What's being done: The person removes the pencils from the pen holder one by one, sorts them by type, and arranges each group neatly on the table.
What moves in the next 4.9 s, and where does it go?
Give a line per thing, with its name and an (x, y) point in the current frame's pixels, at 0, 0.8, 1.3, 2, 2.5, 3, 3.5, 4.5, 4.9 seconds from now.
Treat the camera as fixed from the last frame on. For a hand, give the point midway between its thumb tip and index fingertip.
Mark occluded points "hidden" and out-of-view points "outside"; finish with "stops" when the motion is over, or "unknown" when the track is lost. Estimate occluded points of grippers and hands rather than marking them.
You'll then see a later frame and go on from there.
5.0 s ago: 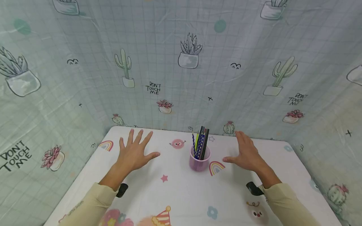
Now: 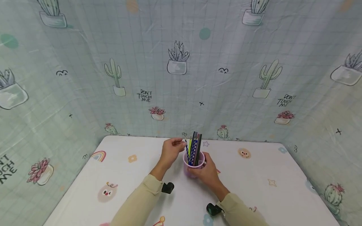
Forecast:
blue pencil with white dots: (187, 151) (188, 151) (187, 151) (185, 145) (182, 140) (173, 139) (164, 143) (147, 156) (144, 160)
left hand: (183, 142) (186, 141) (184, 140) (182, 132) (178, 127) (169, 124) (159, 127) (145, 139) (143, 143)

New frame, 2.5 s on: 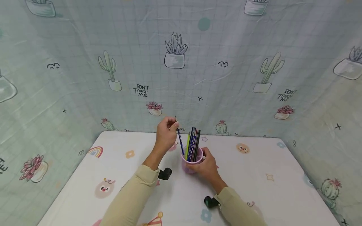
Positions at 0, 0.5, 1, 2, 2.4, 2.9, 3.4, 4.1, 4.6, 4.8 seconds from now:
blue pencil with white dots: (180, 137) (171, 136) (162, 140) (144, 153) (141, 157) (138, 162) (135, 165) (132, 169) (131, 172) (130, 173)
left hand: (176, 123) (166, 121) (157, 124) (142, 135) (140, 140) (137, 145) (135, 149) (133, 154) (133, 157) (132, 158)

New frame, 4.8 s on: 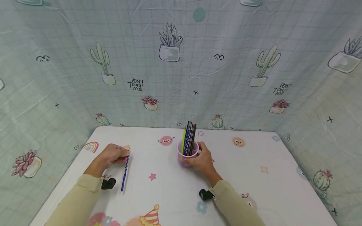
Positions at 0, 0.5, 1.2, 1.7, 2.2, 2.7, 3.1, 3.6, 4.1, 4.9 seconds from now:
blue pencil with white dots: (126, 169) (125, 174) (125, 176) stops
left hand: (127, 154) (126, 158) (127, 160) (127, 162) (127, 160) (132, 157) (139, 153) (152, 150) (168, 148) (189, 148)

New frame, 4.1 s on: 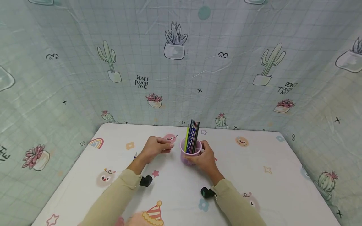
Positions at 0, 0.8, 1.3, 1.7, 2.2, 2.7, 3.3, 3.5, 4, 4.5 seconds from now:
black pencil: hidden hidden hidden hidden (196, 138) (199, 135) (204, 127) (206, 122) (213, 122) (218, 130)
left hand: (171, 145) (192, 145) stops
right hand: (190, 149) (191, 149) (192, 150) (199, 137) (196, 130) (200, 126) (205, 115) (208, 112) (214, 110) (218, 116)

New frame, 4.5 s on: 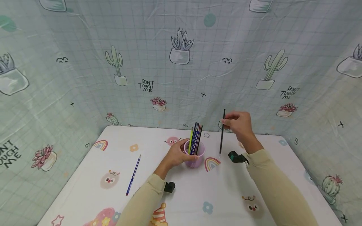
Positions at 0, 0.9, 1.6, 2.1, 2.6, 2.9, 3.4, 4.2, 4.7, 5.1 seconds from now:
black pencil: (222, 132) (225, 145) (225, 151) (224, 156) (223, 161) (223, 166) (221, 172) (220, 175) stops
right hand: (222, 119) (223, 131) (222, 137) (221, 142) (220, 148) (219, 153) (219, 158) (217, 162) (216, 159) (211, 154)

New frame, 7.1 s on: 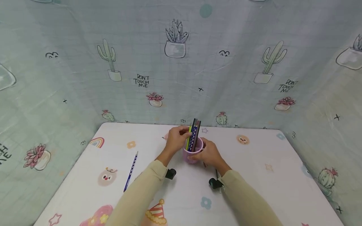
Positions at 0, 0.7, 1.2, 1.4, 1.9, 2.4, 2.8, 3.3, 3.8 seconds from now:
neon yellow-green pencil: (189, 136) (185, 129) (175, 127) (168, 129) (153, 140) (142, 153) (138, 159) (134, 166) (132, 169)
left hand: (189, 131) (183, 118) (173, 113) (167, 116) (154, 126) (144, 140) (140, 147) (137, 154) (136, 158)

